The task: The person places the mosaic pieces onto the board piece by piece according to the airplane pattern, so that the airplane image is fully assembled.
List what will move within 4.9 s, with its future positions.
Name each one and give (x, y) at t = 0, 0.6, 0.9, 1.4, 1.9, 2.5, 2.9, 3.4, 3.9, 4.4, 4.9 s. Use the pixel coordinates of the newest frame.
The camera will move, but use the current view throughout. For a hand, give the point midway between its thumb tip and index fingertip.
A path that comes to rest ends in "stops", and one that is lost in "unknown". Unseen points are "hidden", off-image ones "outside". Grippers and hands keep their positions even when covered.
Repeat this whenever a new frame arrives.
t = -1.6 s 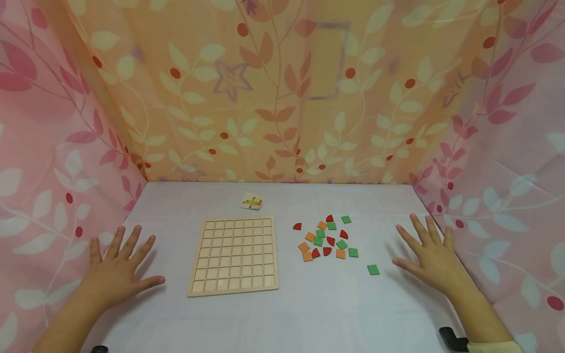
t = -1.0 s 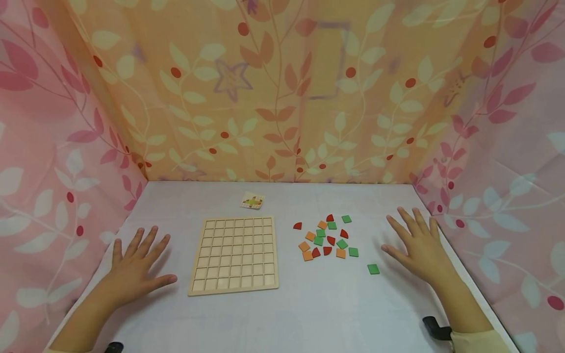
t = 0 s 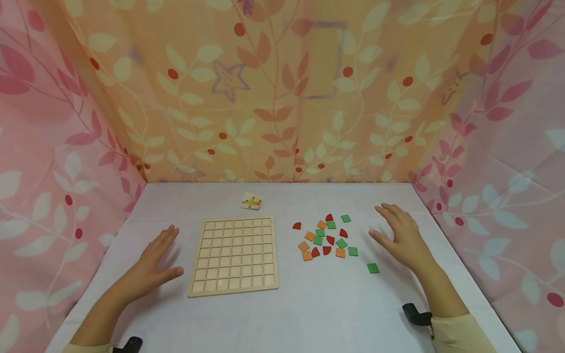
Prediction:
red quarter-circle mosaic piece: (343, 233) (343, 233) (343, 233) (343, 233) (343, 233) (343, 233) (343, 232) (343, 232) (343, 231) (346, 226) (332, 219)
left hand: (177, 251) (187, 248) (189, 253) (192, 264) (196, 273) stops
right hand: (373, 221) (358, 215) (350, 216) (344, 219) (344, 223) (343, 231) (342, 232) (341, 233) (341, 234) (342, 230) (329, 222)

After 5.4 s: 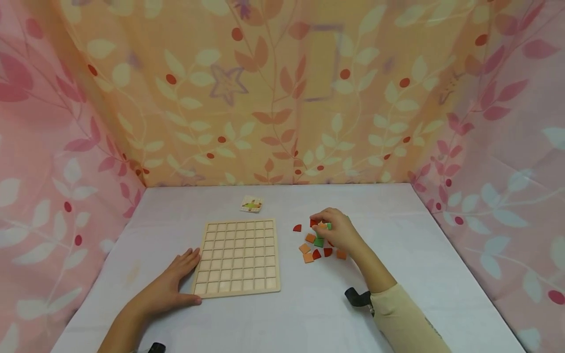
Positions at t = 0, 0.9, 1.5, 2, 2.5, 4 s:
red quarter-circle mosaic piece: (313, 224) (282, 231) (273, 235) stops
right hand: (311, 224) (278, 233) (269, 236) (268, 238) (268, 238) (284, 233)

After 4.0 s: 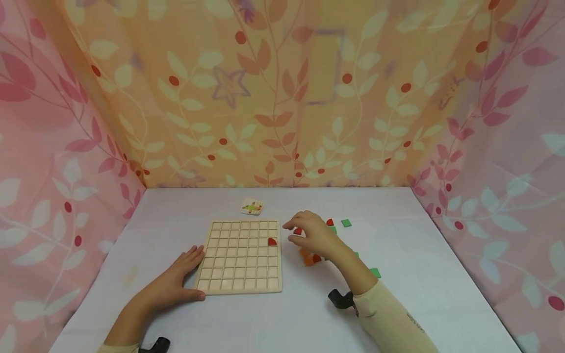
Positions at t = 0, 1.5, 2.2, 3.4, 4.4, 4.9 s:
orange square mosaic piece: (342, 257) (342, 257) (341, 257) (342, 259) (337, 250) (315, 242)
right hand: (284, 235) (342, 252) (341, 259) (340, 261) (335, 252) (313, 244)

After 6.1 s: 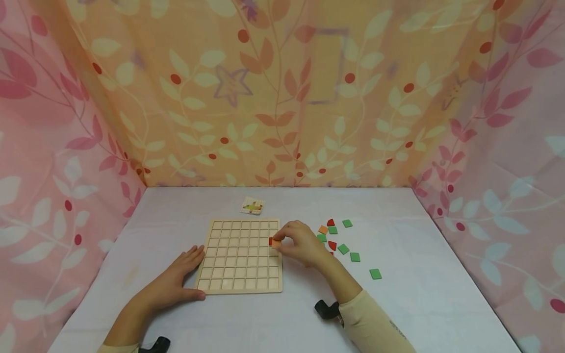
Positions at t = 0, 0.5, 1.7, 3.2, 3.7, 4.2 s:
right hand: (274, 246) (271, 249) (269, 252) (284, 239) (311, 240) (329, 249)

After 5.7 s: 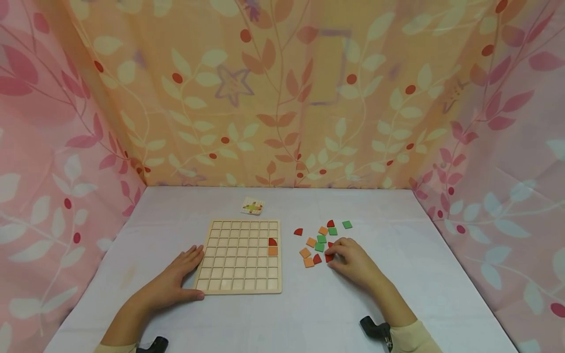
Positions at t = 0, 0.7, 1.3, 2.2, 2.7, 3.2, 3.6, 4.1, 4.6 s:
red quarter-circle mosaic piece: (328, 258) (327, 259) (327, 260) (319, 247) (298, 242) (281, 248) (273, 256) (271, 260) (271, 260)
right hand: (326, 261) (325, 261) (325, 262) (317, 250) (297, 246) (278, 251) (270, 259) stops

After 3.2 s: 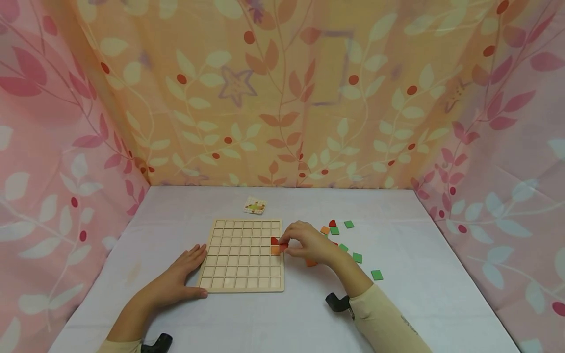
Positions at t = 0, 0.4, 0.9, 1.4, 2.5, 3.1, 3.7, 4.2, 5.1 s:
red quarter-circle mosaic piece: (283, 247) (276, 254) (274, 259) stops
right hand: (281, 250) (273, 258) (272, 261) (272, 261) (271, 262) (279, 247) (304, 240) (308, 252) (306, 262)

